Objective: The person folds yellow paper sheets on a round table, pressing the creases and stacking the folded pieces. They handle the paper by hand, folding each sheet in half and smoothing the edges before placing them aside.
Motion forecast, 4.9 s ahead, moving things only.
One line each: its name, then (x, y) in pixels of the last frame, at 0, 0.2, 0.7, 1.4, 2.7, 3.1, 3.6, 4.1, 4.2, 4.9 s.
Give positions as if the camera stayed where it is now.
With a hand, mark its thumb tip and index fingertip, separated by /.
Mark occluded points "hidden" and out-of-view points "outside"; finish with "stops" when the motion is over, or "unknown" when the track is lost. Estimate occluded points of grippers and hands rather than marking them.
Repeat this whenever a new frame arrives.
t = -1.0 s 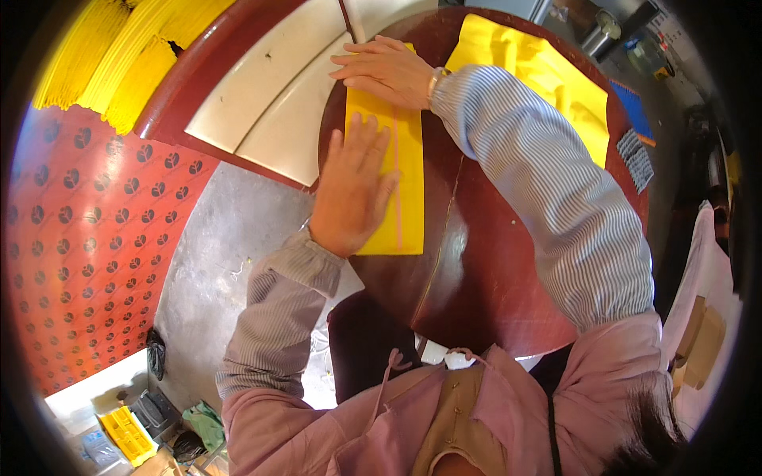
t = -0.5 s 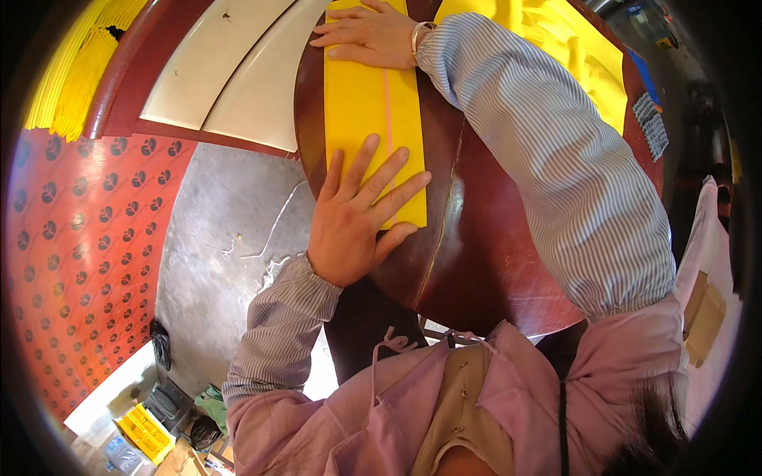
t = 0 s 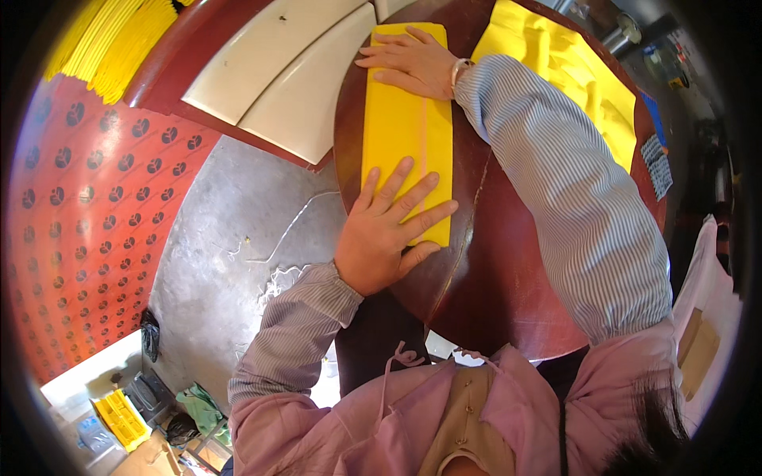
left hand: (433, 248)/(454, 206) (435, 247)/(456, 206) (438, 246)/(457, 204) (425, 241)/(450, 196) (554, 82)/(544, 45) (534, 71)/(524, 36) (535, 68)/(519, 30) (534, 129)/(559, 91) (527, 113)/(552, 84) (502, 99)/(531, 87)
right hand: (377, 77)/(363, 61) (380, 79)/(366, 62) (378, 77)/(364, 58) (455, 122)/(440, 76) (571, 102)/(586, 79) (569, 106)/(584, 83) (575, 108)/(589, 82) unknown

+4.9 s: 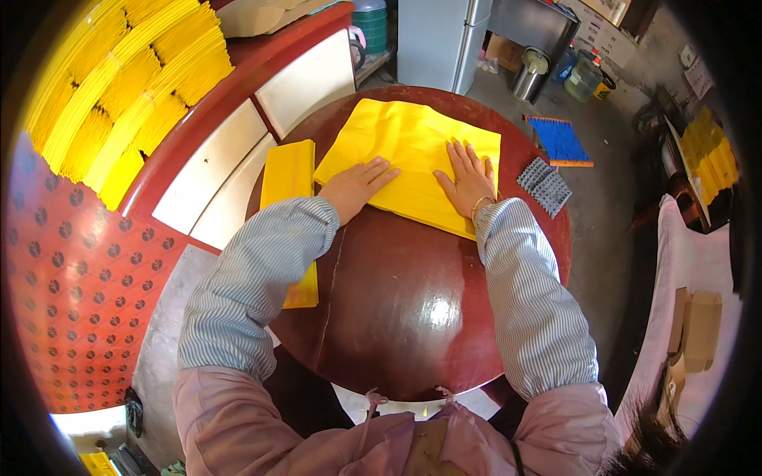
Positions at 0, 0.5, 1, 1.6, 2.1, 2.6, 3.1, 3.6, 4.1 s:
left hand: (370, 189)/(394, 170) (350, 191)/(380, 171) (429, 148)/(418, 121) (440, 189)/(440, 143) (387, 382)/(400, 368) unknown
right hand: (436, 173)/(450, 145) (433, 172)/(447, 146) (436, 175)/(449, 146) (438, 175)/(451, 145) (538, 195)/(544, 180) (526, 206)/(536, 185) (479, 235)/(488, 214) (448, 240)/(466, 211) (452, 241)/(468, 212)

